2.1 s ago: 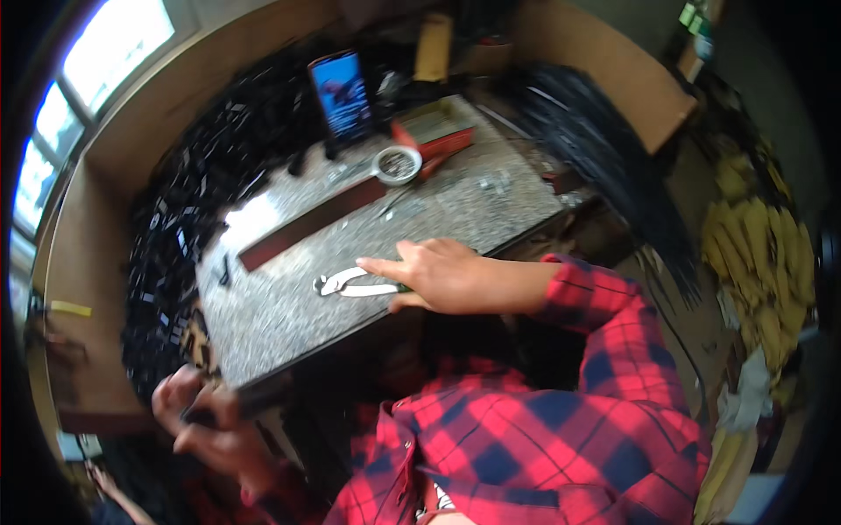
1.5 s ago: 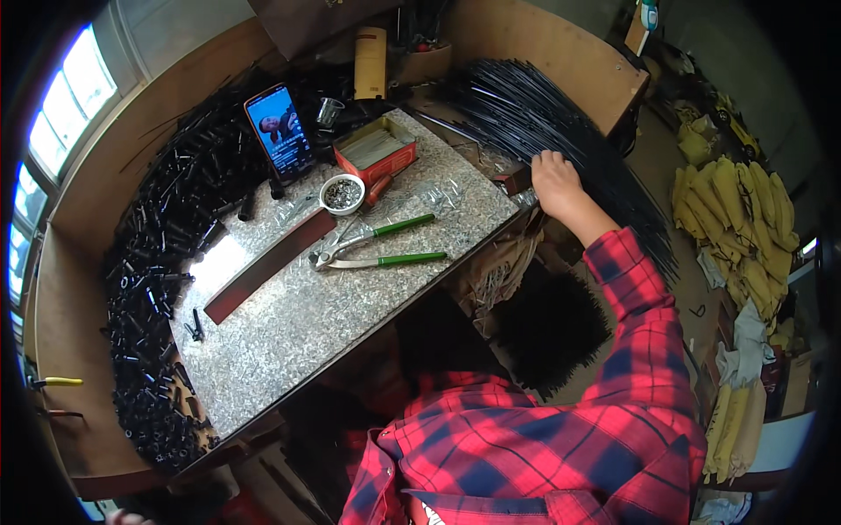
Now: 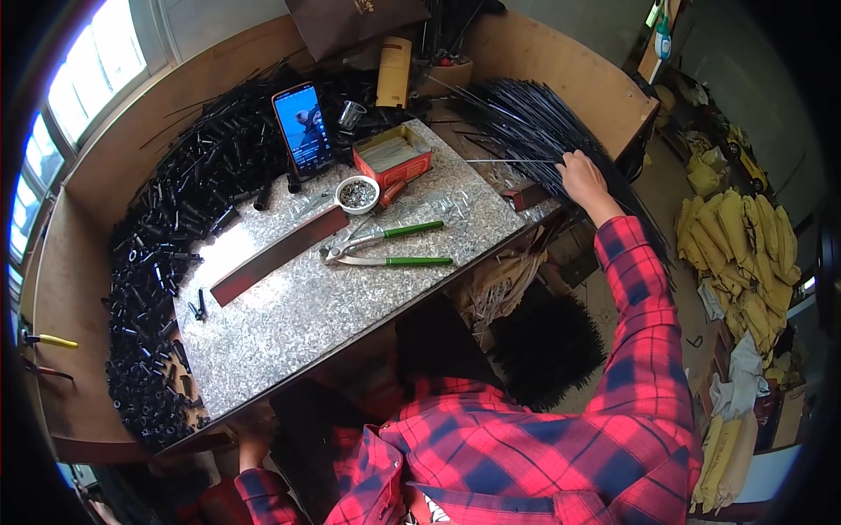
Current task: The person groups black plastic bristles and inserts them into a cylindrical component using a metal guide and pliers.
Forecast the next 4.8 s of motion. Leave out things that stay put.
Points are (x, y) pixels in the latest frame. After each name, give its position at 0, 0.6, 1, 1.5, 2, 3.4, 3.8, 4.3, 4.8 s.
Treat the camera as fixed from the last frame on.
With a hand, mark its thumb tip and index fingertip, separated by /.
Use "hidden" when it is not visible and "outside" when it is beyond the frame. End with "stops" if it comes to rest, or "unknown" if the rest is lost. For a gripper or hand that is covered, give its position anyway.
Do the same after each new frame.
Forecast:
bundle of black ribs: (552, 155) (554, 152) (546, 150) (552, 126) (552, 49) (232, 229) (197, 267) (182, 311) (189, 262)
left hand: (268, 419)/(257, 407) (271, 425)/(262, 417) (269, 422)/(258, 412) (271, 424)/(257, 409) (279, 429)/(271, 423) (224, 392)/(169, 302) (266, 297)/(168, 276) (151, 298)/(135, 287) (151, 211)/(152, 197)
right hand: (561, 164)/(570, 166) (561, 166)/(567, 162) (562, 163)/(562, 162) (568, 124)/(569, 124) (586, 76)/(588, 66) (290, 206)/(270, 193) (232, 259)/(218, 244) (297, 321)/(272, 290) (314, 330)/(310, 327)

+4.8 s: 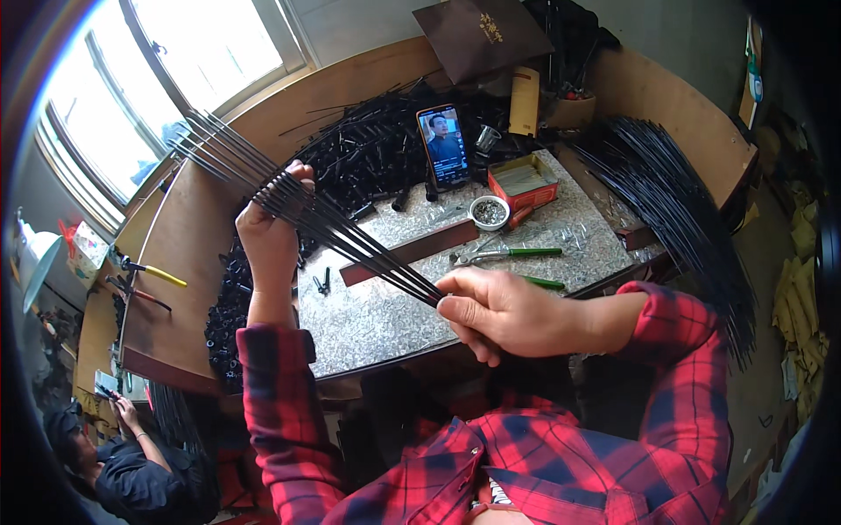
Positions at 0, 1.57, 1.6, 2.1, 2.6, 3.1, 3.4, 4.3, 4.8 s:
bundle of black ribs: (344, 236) (424, 296) (423, 297) (421, 295) (418, 295) hidden hidden (417, 300) (418, 299)
left hand: (311, 189)/(312, 177) (459, 360)/(440, 301) (459, 360)/(439, 300) stops
right hand: (445, 313)/(438, 312) (491, 366)/(480, 352) (493, 359)/(481, 346) (528, 178)/(525, 170) (537, 184)/(533, 179) (524, 167)/(516, 161) (450, 223)/(433, 224) (442, 226)/(431, 225) (433, 225)/(429, 226)

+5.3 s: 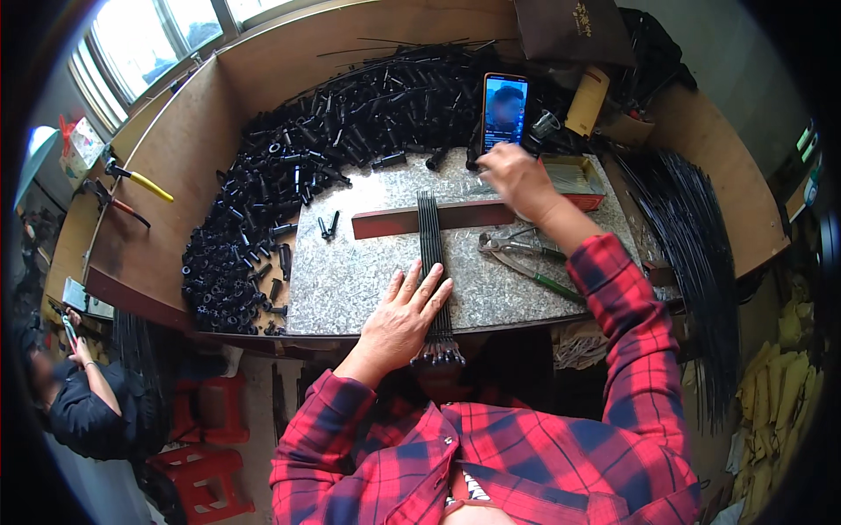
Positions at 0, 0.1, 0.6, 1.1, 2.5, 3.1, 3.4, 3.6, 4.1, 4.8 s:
right hand: (489, 174)/(488, 166) (533, 162)/(534, 158) (589, 182)/(583, 179) (590, 182)/(587, 177) (477, 194)/(467, 188) (550, 178)/(549, 175) (464, 197)/(469, 194) (459, 196)/(460, 195) (556, 176)/(557, 174) (436, 208)/(433, 190)

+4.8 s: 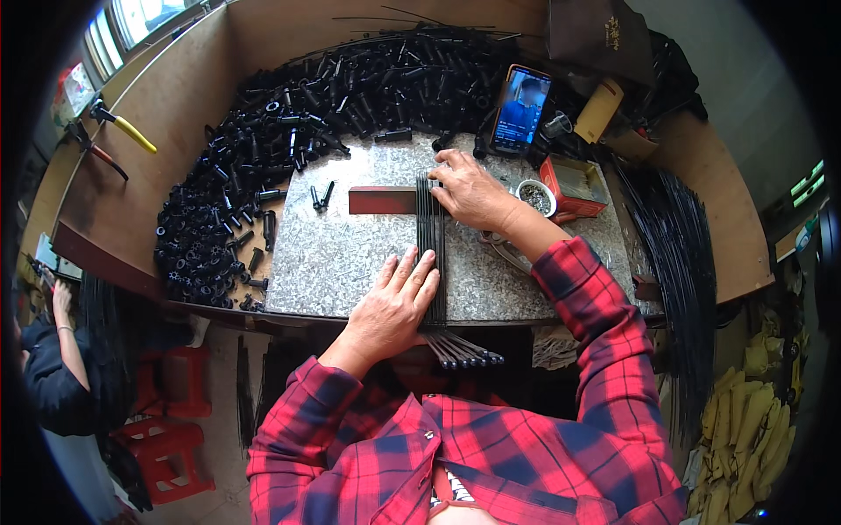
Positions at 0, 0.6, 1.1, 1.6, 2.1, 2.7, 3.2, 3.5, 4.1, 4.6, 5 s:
bundle of black ribs: (431, 265) (423, 258) stops
single black hinged rib: hidden (455, 238) (610, 225) (779, 179) (518, 11) hidden hidden hidden hidden hidden hidden
single black hinged rib: hidden hidden hidden hidden hidden hidden hidden hidden (747, 178) (573, 109) (509, 133)
left hand: (417, 302)/(433, 270) (420, 320)/(441, 270) (433, 329)/(446, 274) (435, 332)/(446, 274) (436, 339)/(434, 278) (426, 336)/(429, 273) (434, 333)/(433, 273) (437, 333)/(433, 272) unknown
right hand: (435, 191)/(435, 173) (444, 272)/(437, 274) (634, 215)/(595, 211) (798, 186)/(786, 169) (537, 11)/(513, 3) (584, 137)/(586, 128) (669, 264)/(671, 264) (704, 252)/(704, 249) (746, 224)/(746, 228) (610, 161)/(604, 171) (522, 246)/(524, 247)

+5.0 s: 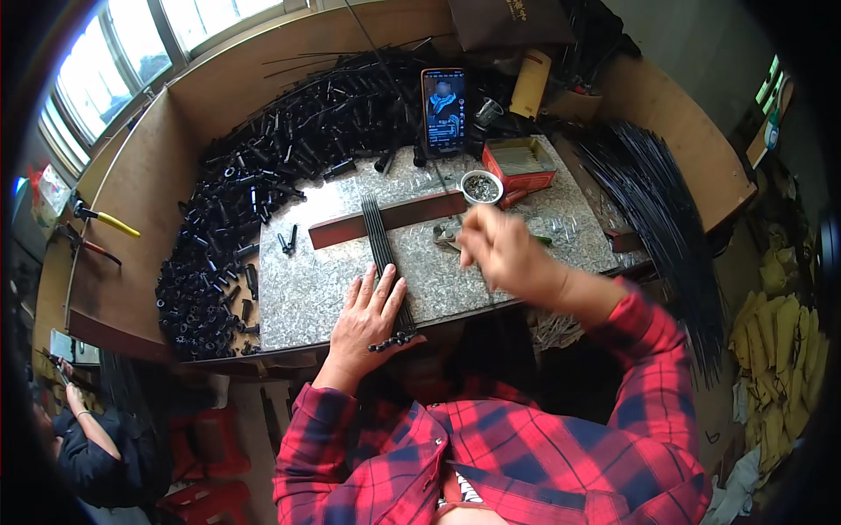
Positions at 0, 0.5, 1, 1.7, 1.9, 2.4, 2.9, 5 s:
single black hinged rib: (418, 138) (413, 270) (399, 280) hidden hidden hidden hidden hidden
right hand: (461, 234)/(466, 236) (440, 346)/(443, 339) (424, 351)/(417, 338) (519, 154)/(519, 150) (528, 165)/(527, 159) (543, 153)/(538, 153) (425, 193)/(408, 189) (418, 197)/(403, 192)

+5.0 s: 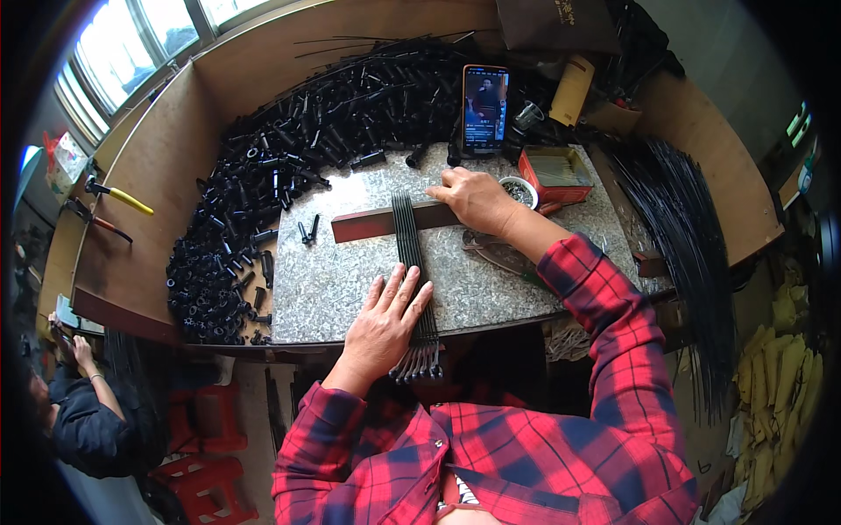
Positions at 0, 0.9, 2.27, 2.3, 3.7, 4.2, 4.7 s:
right hand: (449, 198)/(433, 190) (447, 197)/(429, 191) (552, 159)/(552, 156) (558, 162)/(557, 160) (451, 193)/(445, 191) (448, 194)/(433, 188) (442, 192)/(426, 186)

